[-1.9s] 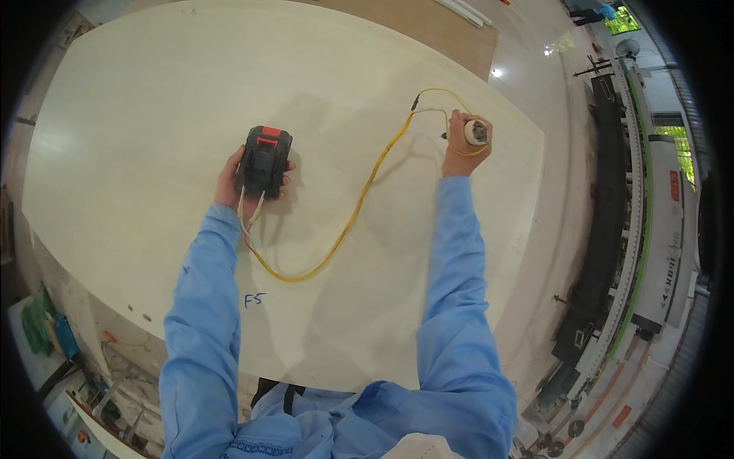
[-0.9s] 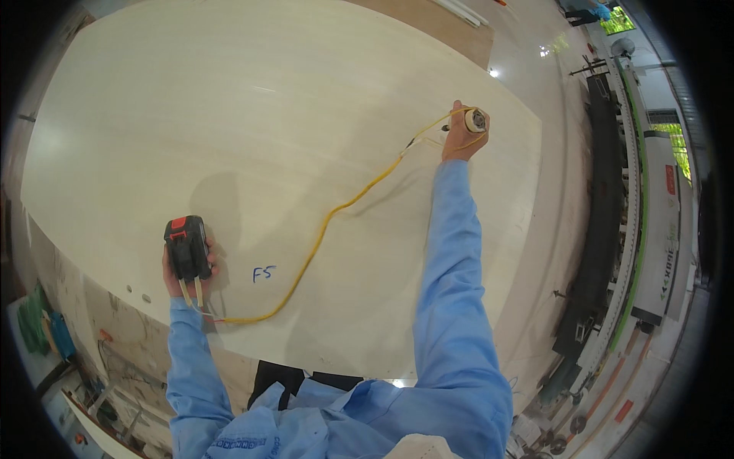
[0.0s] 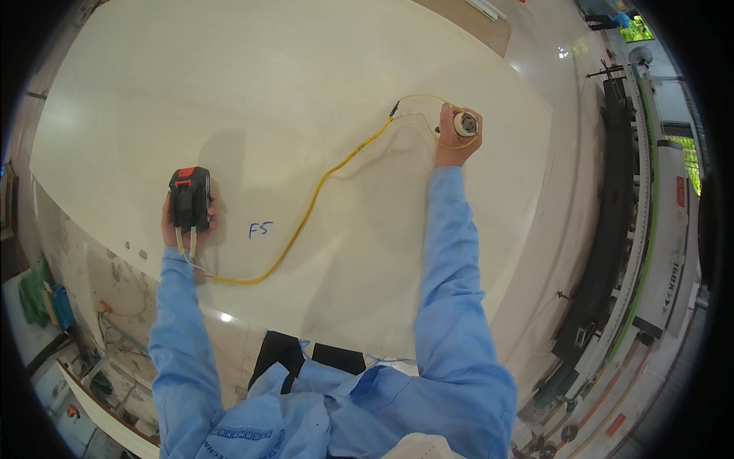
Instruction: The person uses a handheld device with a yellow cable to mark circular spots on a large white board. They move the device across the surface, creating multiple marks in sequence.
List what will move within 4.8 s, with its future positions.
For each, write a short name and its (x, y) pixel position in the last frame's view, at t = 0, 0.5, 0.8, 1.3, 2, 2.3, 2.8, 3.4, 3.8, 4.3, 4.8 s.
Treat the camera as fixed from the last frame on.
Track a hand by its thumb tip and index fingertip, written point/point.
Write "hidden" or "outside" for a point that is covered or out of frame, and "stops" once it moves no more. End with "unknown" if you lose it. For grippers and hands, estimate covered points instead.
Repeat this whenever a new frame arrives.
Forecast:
black and red battery pack: (189, 199) (193, 194) (193, 192) (194, 189) stops
cylindrical handheld tool with yellow cable: (464, 124) (475, 148) (464, 155) (458, 167) (472, 169) (458, 181) (457, 199) (452, 221) (453, 232) (442, 241) (432, 253)
left hand: (168, 193)/(200, 179) (170, 190)/(203, 174) (172, 187)/(205, 173) (173, 184)/(206, 169) (173, 185)/(206, 170) (173, 184)/(208, 169) (174, 183)/(207, 168) stops
right hand: (445, 108)/(458, 111) (452, 125)/(465, 130) (444, 134)/(456, 139) (436, 146)/(448, 152) (448, 148)/(460, 154) (438, 161)/(451, 166) (439, 176)/(448, 180) (432, 199)/(442, 202) (431, 210)/(442, 211) (423, 218)/(433, 221) (416, 230)/(426, 232)

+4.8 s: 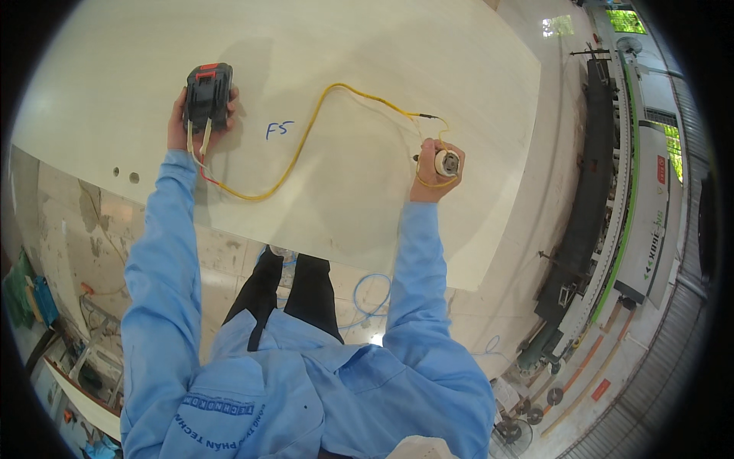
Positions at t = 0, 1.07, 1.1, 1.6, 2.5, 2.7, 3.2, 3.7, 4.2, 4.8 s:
black and red battery pack: (208, 96) (207, 113) (205, 121) (205, 133) stops
cylindrical handheld tool with yellow cable: (446, 163) (449, 206) (449, 209) (439, 192) (428, 210) (439, 224) (430, 241) (418, 252) (411, 257) (413, 275)
left hand: (186, 88)/(224, 76) (185, 103)/(224, 92) (184, 110)/(223, 99) (182, 125)/(223, 112) stops
right hand: (431, 141)/(440, 144) (431, 180)/(439, 184) (431, 180)/(440, 185) (426, 169)/(434, 172) (415, 189)/(424, 192) (419, 201)/(430, 204) (415, 216)/(423, 219) (403, 227)/(414, 231) (399, 236)/(408, 239) (395, 252)/(407, 256)

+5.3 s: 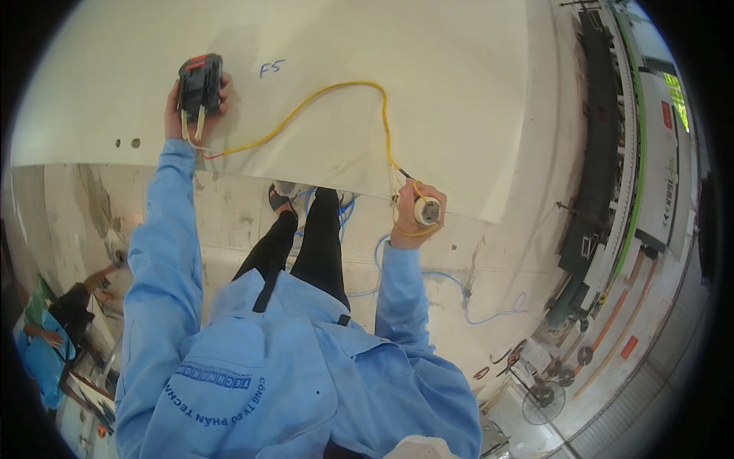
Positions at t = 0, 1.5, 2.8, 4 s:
black and red battery pack: (200, 85) (268, 46) (348, 45) (352, 43)
cylindrical handheld tool with yellow cable: (427, 211) (539, 1) (531, 4) (538, 16)
left hand: (178, 83)/(216, 65) (249, 39)/(277, 34) (327, 29)/(356, 38) (333, 27)/(361, 37)
right hand: (407, 188)/(419, 189) outside outside (525, 3)/(531, 8)

